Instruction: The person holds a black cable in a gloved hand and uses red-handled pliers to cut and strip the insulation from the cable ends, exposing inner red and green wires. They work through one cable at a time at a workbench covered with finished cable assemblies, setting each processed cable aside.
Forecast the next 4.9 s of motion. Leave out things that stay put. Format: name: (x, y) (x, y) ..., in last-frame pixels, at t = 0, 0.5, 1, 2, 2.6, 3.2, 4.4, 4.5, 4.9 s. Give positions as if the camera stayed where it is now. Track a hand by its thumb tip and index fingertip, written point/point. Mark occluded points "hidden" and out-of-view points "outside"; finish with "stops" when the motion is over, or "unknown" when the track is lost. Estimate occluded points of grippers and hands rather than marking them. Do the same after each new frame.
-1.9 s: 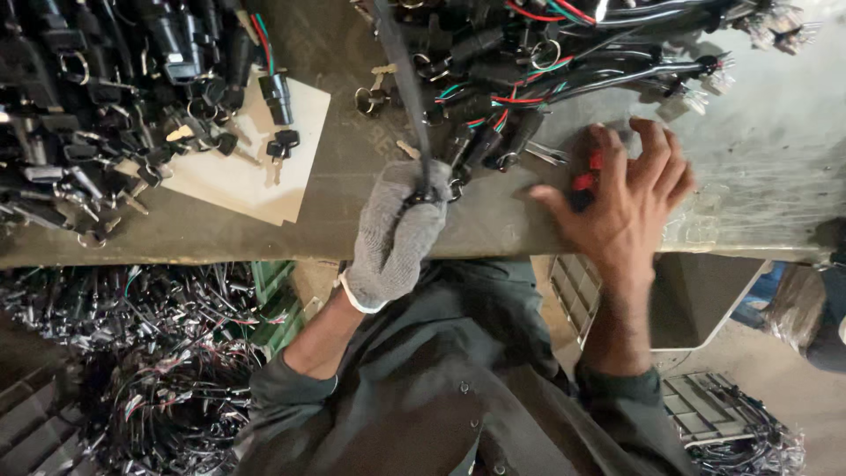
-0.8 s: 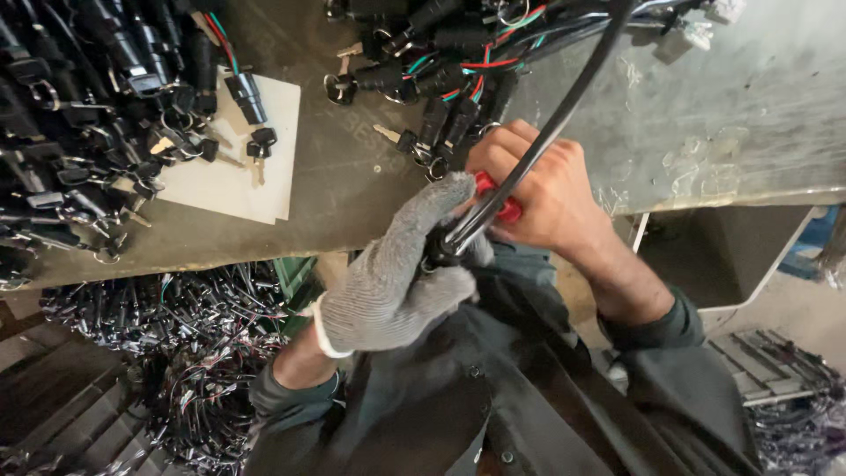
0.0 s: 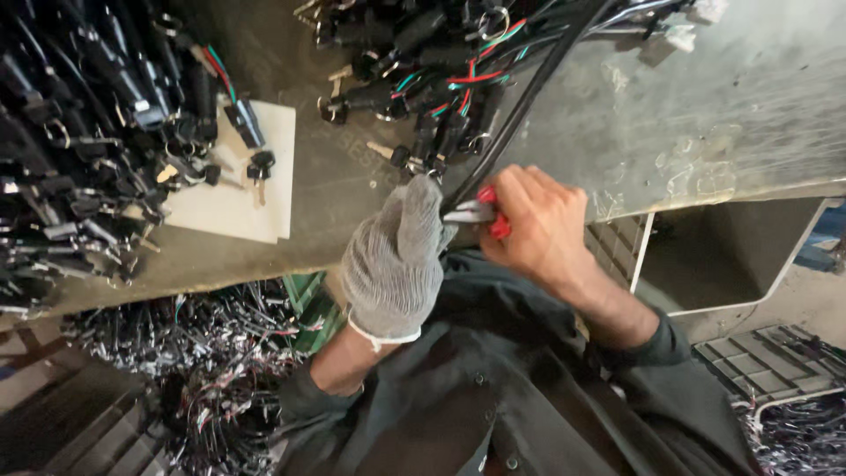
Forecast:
red-handled pliers: (490, 213) (500, 229) (496, 226) (540, 139) stops
black cable with key switch: (497, 148) (542, 195) (556, 213) hidden hidden hidden hidden hidden hidden
black cable with key switch: (235, 102) (235, 102) (235, 102) (235, 102) (331, 196) (405, 268) (528, 290) (484, 222) (396, 227)
left hand: (441, 222)/(419, 184) (468, 276)/(480, 202) (470, 279)/(486, 199) unknown
right hand: (480, 219)/(498, 197) (456, 232)/(479, 205) (455, 221)/(484, 202) (495, 166)/(546, 108) (418, 192)/(400, 162) (457, 281)/(447, 265) outside/(737, 181) (718, 82)/(608, 87) (473, 224)/(467, 187)

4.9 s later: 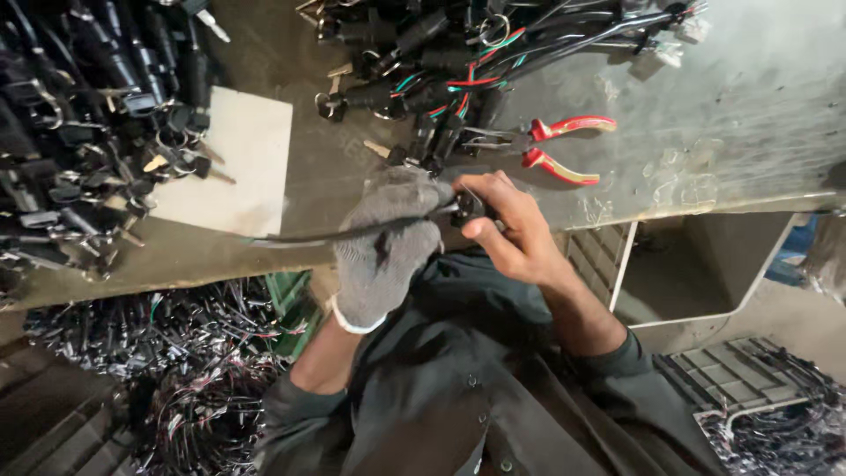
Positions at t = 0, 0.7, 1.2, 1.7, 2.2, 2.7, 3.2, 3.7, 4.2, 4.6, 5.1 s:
red-handled pliers: (537, 144) (537, 144) (537, 144) (537, 144) (537, 142) (495, 205) (487, 209) (495, 230) (489, 227) (498, 231) (526, 169)
black cable with key switch: (390, 226) (366, 183) (373, 211) (419, 227) (420, 128) (524, 184) (495, 181) (504, 177) (516, 166) (553, 208) (283, 176)
left hand: (433, 229)/(423, 199) (442, 238)/(432, 195) (465, 258)/(473, 217) (458, 259)/(464, 243) (417, 205)/(428, 174) (439, 261)/(445, 205) (470, 278)/(444, 184) (450, 243)/(421, 201) (460, 256)/(442, 184) (479, 305)/(495, 219) (360, 188)/(293, 117)
right hand: (465, 226)/(460, 190) (466, 233)/(448, 198) (462, 237)/(444, 225) (462, 265)/(428, 231) (486, 195)/(541, 130) (470, 224)/(485, 196) (450, 221)/(475, 193) (471, 220)/(498, 204) (456, 218)/(488, 205) (436, 231)/(479, 217) (488, 184)/(527, 146)

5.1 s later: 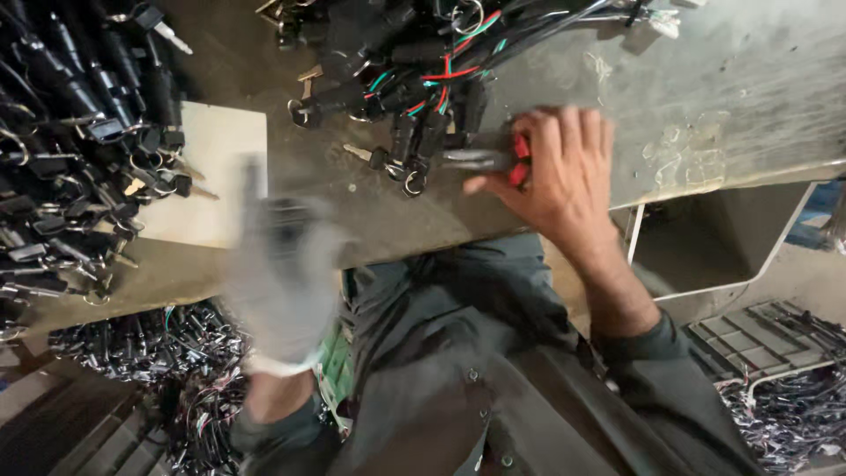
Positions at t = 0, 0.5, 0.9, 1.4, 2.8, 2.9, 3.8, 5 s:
black cable with key switch: hidden hidden (517, 143) (324, 349) (335, 172) (322, 206) (360, 167) (349, 128)
left hand: (339, 200)/(263, 132) (399, 167)/(379, 122) (474, 241)/(482, 204) (387, 259)/(409, 257) (391, 225)/(400, 200) (404, 219)/(399, 191) (445, 221)/(431, 184) (396, 217)/(402, 185)

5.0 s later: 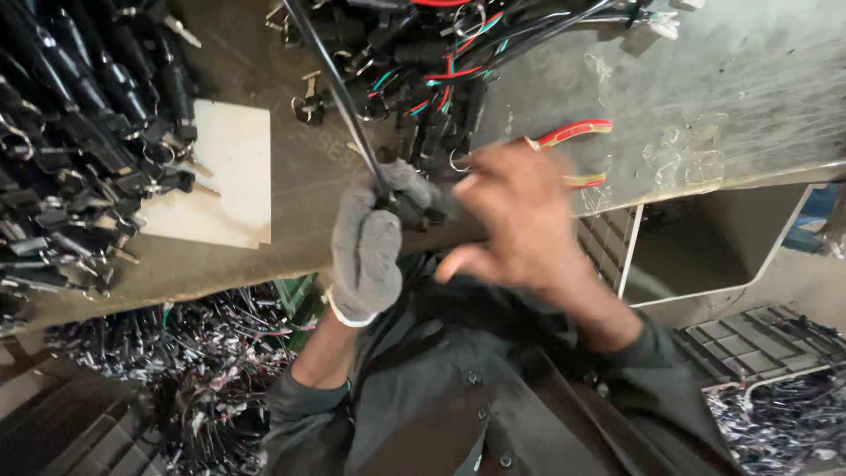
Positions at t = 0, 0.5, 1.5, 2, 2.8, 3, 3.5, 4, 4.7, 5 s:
red-handled pliers: (547, 148) (552, 185) (484, 223) (470, 216) (474, 243) (479, 228) (479, 229) (508, 199) (554, 153) (554, 153)
black cable with key switch: (352, 126) (494, 155) (525, 207) (461, 167) (512, 170) (504, 183) (514, 171) hidden hidden hidden
black cable with key switch: hidden hidden hidden hidden hidden hidden hidden hidden (503, 171) (366, 404)
left hand: (397, 215)/(403, 183) (428, 245)/(451, 209) (425, 264)/(428, 208) (448, 269)/(407, 195) (423, 226)/(417, 197) (460, 278)/(447, 203) (463, 266)/(443, 192) (211, 174)/(71, 123) (453, 247)/(445, 199) (406, 212)/(422, 189)
right hand: (439, 269)/(464, 181) (527, 210)/(505, 188) (450, 219)/(482, 200) (446, 223)/(468, 195) (453, 245)/(467, 212) (429, 220)/(469, 204) (461, 233)/(477, 206) (522, 120)/(534, 71) (500, 193)/(455, 183) (379, 397)/(359, 373)

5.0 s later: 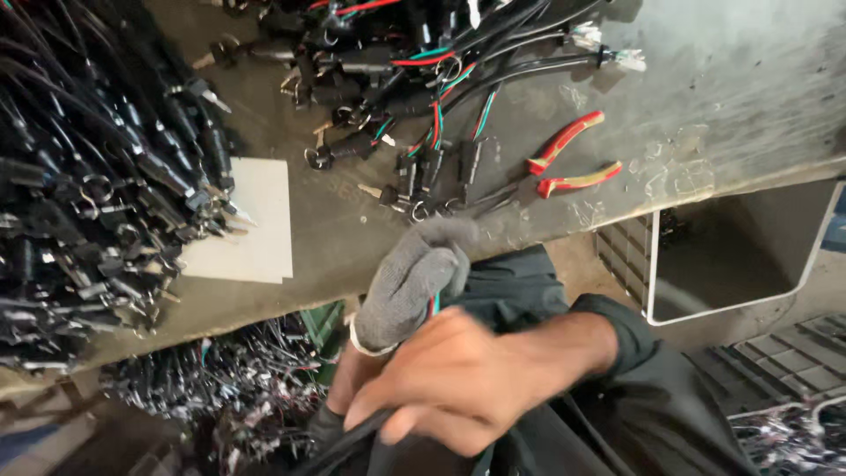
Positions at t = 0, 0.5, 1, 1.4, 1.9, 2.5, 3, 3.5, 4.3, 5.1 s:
red-handled pliers: (541, 177) (541, 177) (541, 177) (541, 177) (541, 177) (541, 177) (541, 177) (541, 177) (478, 234) (487, 244)
black cable with key switch: (377, 416) (328, 286) (541, 301) (352, 253) (354, 277) (365, 264) (348, 266) (373, 179) (478, 208) (476, 197)
left hand: (406, 238)/(422, 217) (354, 318)/(385, 279) (497, 320)/(493, 306) (419, 259)/(412, 234) (448, 266)/(425, 244) (439, 258)/(420, 229) (450, 301)/(450, 254) (430, 255)/(432, 214) (427, 299)/(417, 236) (464, 275)/(413, 225)
right hand: (388, 408)/(369, 386) (442, 301)/(454, 248) (737, 290)/(724, 296) (457, 252)/(432, 230) (448, 258)/(438, 220) (453, 240)/(436, 231) (449, 286)/(419, 269) (450, 262)/(448, 210) (461, 242)/(464, 224) (470, 238)/(480, 217)

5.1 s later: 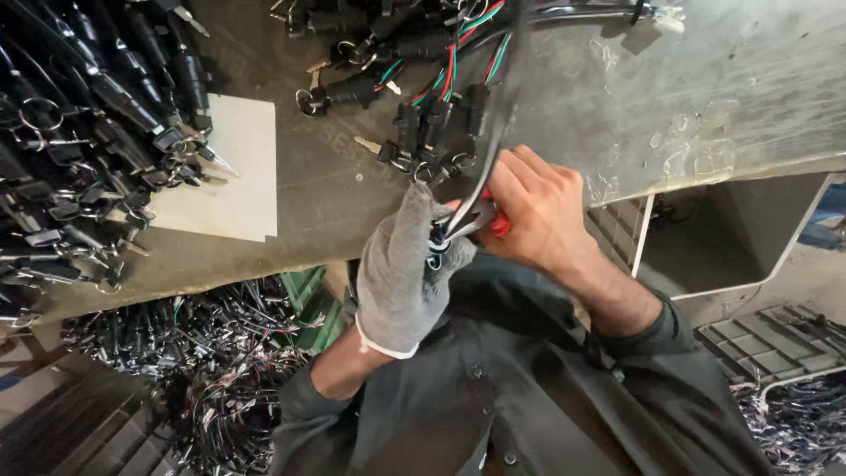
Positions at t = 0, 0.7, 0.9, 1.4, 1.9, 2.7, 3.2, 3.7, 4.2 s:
red-handled pliers: (492, 214) (485, 218) (489, 226) (494, 211) (559, 130) stops
black cable with key switch: (486, 161) (501, 154) (552, 210) (534, 148) hidden hidden hidden hidden hidden
black cable with key switch: hidden hidden hidden hidden hidden (640, 120) (522, 167) (414, 268) hidden
bunch of black key switch cables: (422, 126) (422, 126) (422, 126) (422, 126) (410, 124) (377, 76) (367, 84) stops
left hand: (464, 246)/(417, 187) (459, 249)/(438, 182) (473, 299)/(479, 219) (457, 233)/(421, 159) (387, 176)/(350, 121) (412, 85)/outside (492, 245)/(498, 233) (345, 230)/(406, 213) (496, 295)/(518, 287)
right hand: (471, 207)/(485, 185) (449, 209)/(477, 193) (433, 229)/(474, 206) (473, 195)/(501, 173) (506, 54)/(501, 7) (639, 137)/(655, 121) (555, 177)/(515, 167) (440, 292)/(443, 268) (633, 315)/(546, 302)

